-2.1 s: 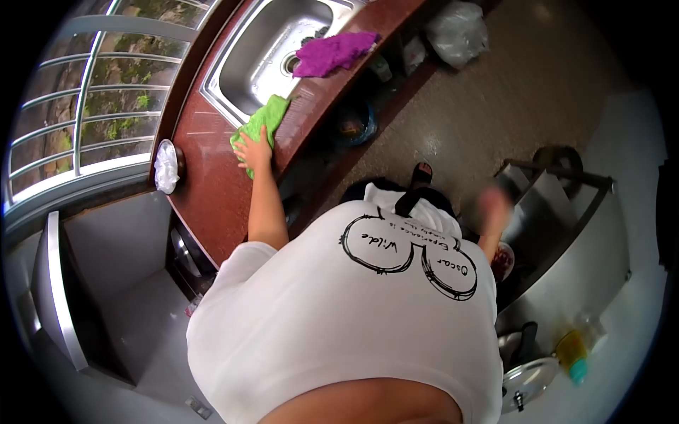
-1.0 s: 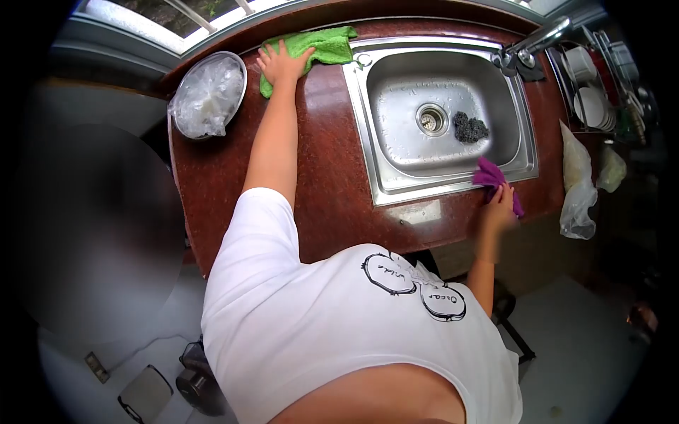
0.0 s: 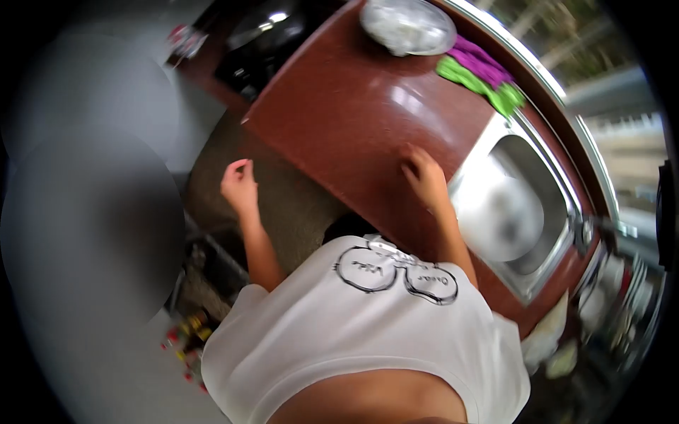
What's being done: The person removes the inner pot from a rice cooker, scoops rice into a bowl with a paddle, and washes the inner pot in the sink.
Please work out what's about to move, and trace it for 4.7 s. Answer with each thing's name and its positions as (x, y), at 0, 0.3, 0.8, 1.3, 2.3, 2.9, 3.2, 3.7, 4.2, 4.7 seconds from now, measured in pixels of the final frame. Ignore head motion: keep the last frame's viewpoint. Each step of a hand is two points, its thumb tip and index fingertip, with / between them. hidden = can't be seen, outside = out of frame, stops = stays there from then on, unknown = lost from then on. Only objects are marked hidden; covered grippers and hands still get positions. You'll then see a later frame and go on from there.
brown rice cooker lid: (111, 212) (111, 212) (111, 212) (111, 212) (104, 217) (96, 246) (96, 246) (96, 246) (96, 246) (89, 236)
left hand: (249, 162)/(247, 162) (239, 241)/(256, 259) (192, 292)/(187, 293) (162, 271)/(163, 277) (114, 232)/(115, 234) (107, 227)/(111, 230) (111, 223)/(115, 231) (109, 225)/(111, 230) (99, 222)/(98, 226) (107, 227)/(105, 229)
right hand: (406, 166)/(408, 155) (358, 191)/(366, 204) (223, 190)/(223, 183) (142, 175)/(147, 163) (108, 197)/(110, 179) (104, 199)/(102, 194) (106, 203)/(105, 198) (101, 202)/(100, 201) (86, 207)/(84, 205) (71, 239)/(71, 240)

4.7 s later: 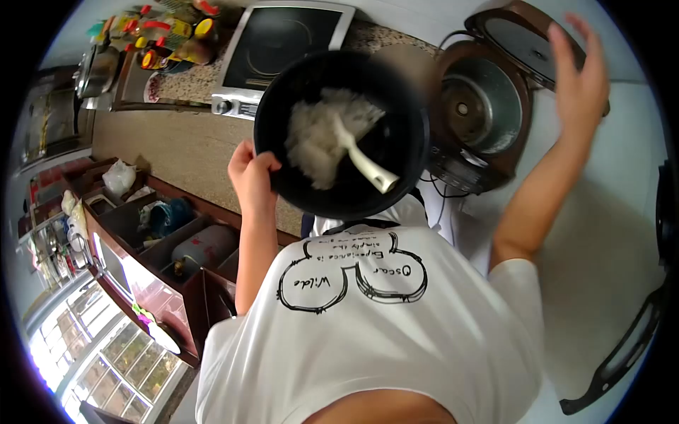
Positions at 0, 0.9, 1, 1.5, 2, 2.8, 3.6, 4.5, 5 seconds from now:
brown rice cooker lid: (527, 48) (483, 100) (480, 95) hidden hidden hidden hidden hidden hidden
black inner pot with copper outside: (342, 135) (164, 270) (158, 272) (122, 279) (135, 294) stops
left hand: (271, 158)/(262, 157) (157, 296)/(155, 295) (152, 298)/(151, 297) (132, 310)/(130, 310) (147, 314)/(150, 317) (118, 293)/(121, 296) (86, 244)/(88, 243) (78, 224)/(79, 220) (77, 216)/(81, 209)
right hand: (558, 27)/(568, 23) (444, 107)/(457, 119) (427, 101)/(449, 113) (121, 128)/(124, 124) (87, 178)/(89, 177) (57, 221)/(55, 218) (51, 247)/(48, 244) (51, 242)/(52, 237) (53, 229)/(54, 228)

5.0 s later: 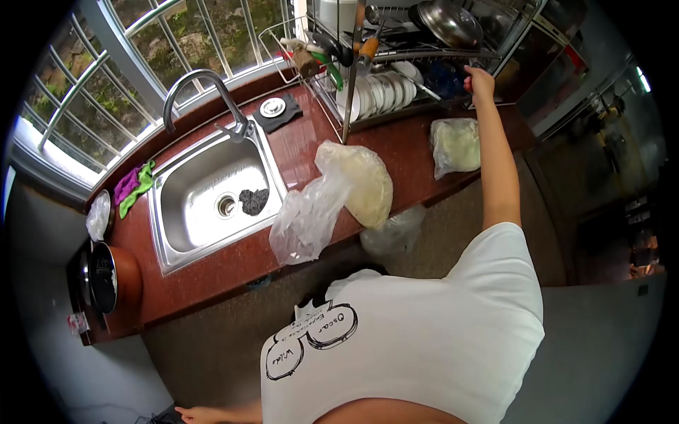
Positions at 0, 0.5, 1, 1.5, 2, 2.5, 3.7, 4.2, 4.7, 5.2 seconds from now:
white rice paddle: hidden hidden hidden hidden hidden hidden (110, 280) (114, 290) (113, 297) (90, 289)
small white bowl: (407, 74) (407, 74) (403, 76) (399, 74) (426, 102) (188, 271) (143, 295) stops
left hand: (175, 408)/(185, 411) outside/(187, 423) outside outside outside (144, 384)/(145, 383) (99, 292)/(94, 284) (96, 295)/(92, 287) (94, 296)/(91, 288) (92, 299)/(90, 293)
right hand: (468, 65)/(464, 71) (417, 90)/(422, 92) (412, 93)/(415, 90) (395, 84)/(405, 74) (420, 93)/(439, 105) (208, 267)/(213, 245) (120, 288)/(122, 282) (121, 288)/(123, 282) (114, 296)/(115, 294) (96, 283)/(99, 284)

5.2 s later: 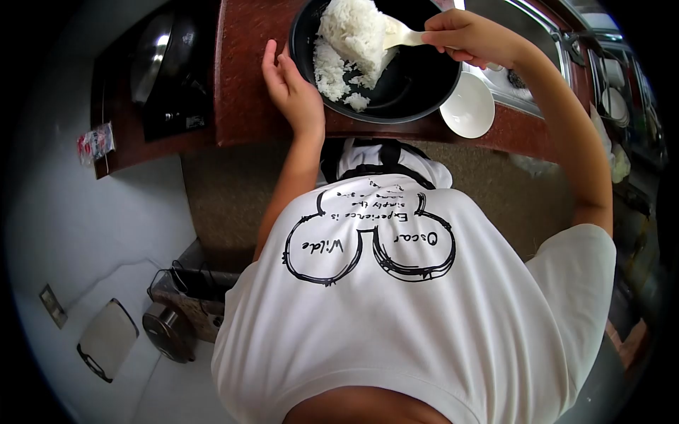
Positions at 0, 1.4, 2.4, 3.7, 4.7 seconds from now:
white rice paddle: (405, 36) (510, 117) (500, 118) (365, 57) (413, 44)
left hand: (286, 56)/(271, 44) (314, 67)/(280, 52) (310, 67)/(285, 53) (322, 81)/(285, 47) (319, 75)/(280, 48)
right hand: (423, 36)/(447, 49) (509, 146)/(513, 146) (502, 149)/(503, 147) (369, 62)/(381, 72) (426, 50)/(424, 63)

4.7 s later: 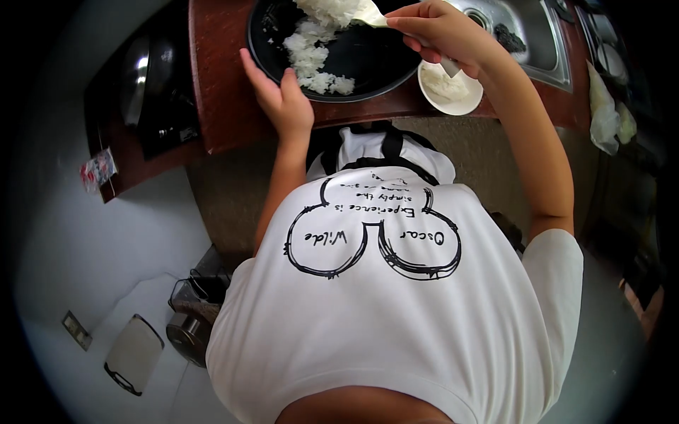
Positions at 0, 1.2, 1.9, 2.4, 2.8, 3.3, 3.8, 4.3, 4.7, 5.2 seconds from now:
white rice paddle: (378, 18) (486, 75) (492, 74) (473, 76) (464, 76) (492, 74) (495, 69) (490, 65) (467, 94) (469, 92)
left hand: (289, 69)/(245, 50) (290, 68)/(252, 49) (303, 82)/(259, 77) (432, 114)/(418, 75) (430, 105)/(424, 74) (424, 106)/(412, 70) (420, 112)/(408, 78) (414, 111)/(405, 85) (412, 124)/(410, 106) (492, 23)/(473, 17)
right hand: (392, 21)/(394, 35) (499, 105)/(504, 95) (503, 109)/(508, 97) (484, 118)/(491, 98) (477, 122)/(479, 99) (494, 112)/(506, 96) (502, 93)/(497, 84) (501, 91)/(495, 78) (487, 124)/(493, 107) (489, 119)/(494, 100)

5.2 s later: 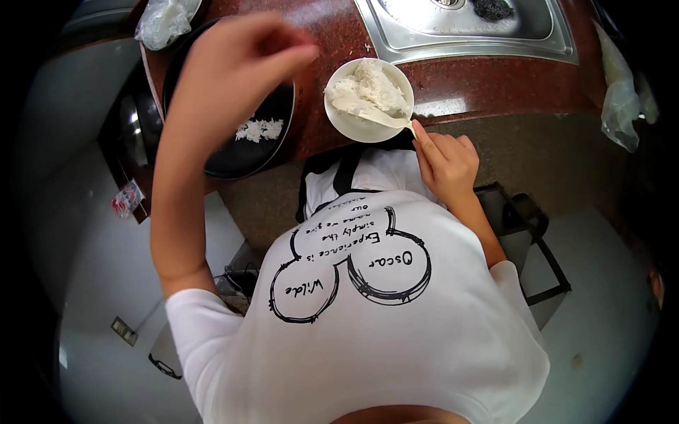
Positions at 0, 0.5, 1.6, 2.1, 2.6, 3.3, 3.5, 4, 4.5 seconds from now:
white rice paddle: (382, 118) (388, 114) (391, 109) (388, 107) (317, 81) (234, 63) (228, 66) (238, 116) (239, 132)
left hand: (312, 57)/(301, 52) (368, 47)/(356, 50) outside outside unknown

